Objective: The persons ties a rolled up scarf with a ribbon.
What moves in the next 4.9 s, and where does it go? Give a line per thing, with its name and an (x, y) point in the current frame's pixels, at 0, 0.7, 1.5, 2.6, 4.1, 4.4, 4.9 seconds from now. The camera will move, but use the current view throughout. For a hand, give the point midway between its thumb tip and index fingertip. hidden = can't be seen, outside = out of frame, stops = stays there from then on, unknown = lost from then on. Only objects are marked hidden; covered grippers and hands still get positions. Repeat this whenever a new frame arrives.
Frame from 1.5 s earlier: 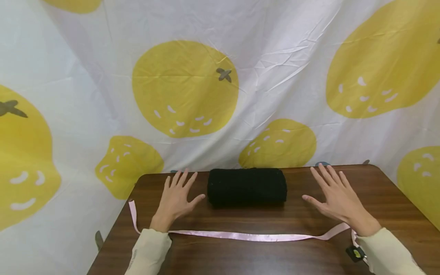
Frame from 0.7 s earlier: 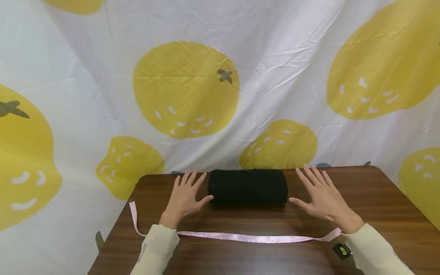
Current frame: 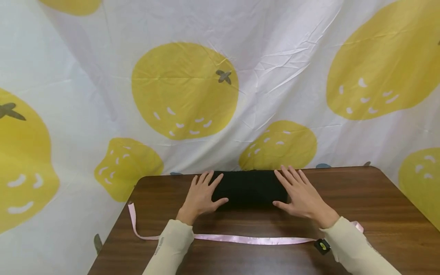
rolled black scarf: (248, 188) (248, 188) (248, 188) (246, 185) (250, 183) (253, 177) (254, 179)
left hand: (227, 184) (238, 184) (236, 187) (234, 183) (234, 180) stops
right hand: (274, 184) (259, 187) (257, 187) (263, 179) (267, 179) (271, 176) (274, 182)

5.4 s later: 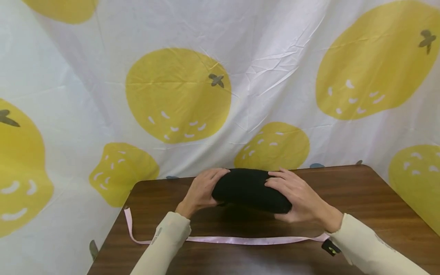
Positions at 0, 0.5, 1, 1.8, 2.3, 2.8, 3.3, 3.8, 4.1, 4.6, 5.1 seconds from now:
rolled black scarf: (250, 189) (249, 194) (250, 201) (250, 214) (250, 226) (249, 225) (249, 226) stops
left hand: (230, 183) (231, 182) (238, 183) (242, 195) (244, 201) (245, 205) (243, 207) (244, 207) (243, 207) (227, 201) (218, 207)
right hand: (268, 194) (262, 203) (257, 219) (242, 239) (238, 246) (235, 257) (230, 264) (231, 264) (232, 264) (237, 255) (250, 232)

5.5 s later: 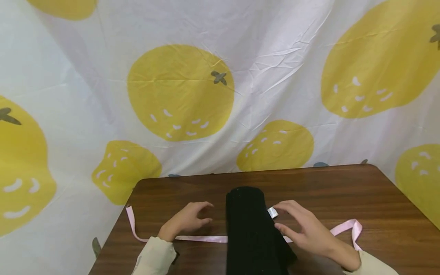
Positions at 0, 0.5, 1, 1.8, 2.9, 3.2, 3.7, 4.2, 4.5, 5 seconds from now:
left hand: (216, 210) (214, 218) (213, 222) (212, 231) (211, 234) (213, 233) (212, 228) (211, 229) (211, 227) (210, 225)
right hand: (273, 212) (289, 206) (290, 219) (288, 229) (292, 234) (293, 230) (293, 232) (295, 229) (295, 227) (295, 223)

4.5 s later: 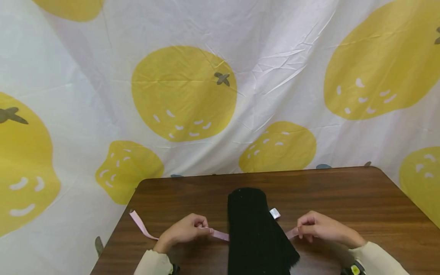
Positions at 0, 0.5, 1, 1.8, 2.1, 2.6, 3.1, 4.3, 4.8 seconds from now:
pink satin ribbon: (223, 236) (223, 235) (223, 232) (224, 227) (224, 224) (225, 217) (278, 213) (264, 210) (259, 207)
left hand: (213, 227) (212, 225) (213, 219) (218, 212) (222, 209) (226, 208) (230, 207) (246, 209) (252, 205)
right hand: (297, 229) (297, 225) (298, 221) (299, 214) (294, 211) (284, 210) (279, 211) (263, 205) (257, 204)

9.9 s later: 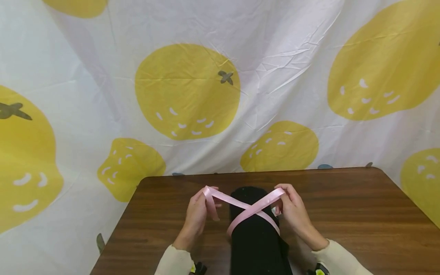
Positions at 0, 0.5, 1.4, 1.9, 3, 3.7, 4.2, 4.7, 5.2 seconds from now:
left hand: (217, 187) (208, 186) (200, 189) (193, 190) (182, 200) (183, 207) (185, 211) stops
right hand: (276, 187) (286, 185) (304, 186) (314, 190) (326, 195) (326, 199) (329, 201) stops

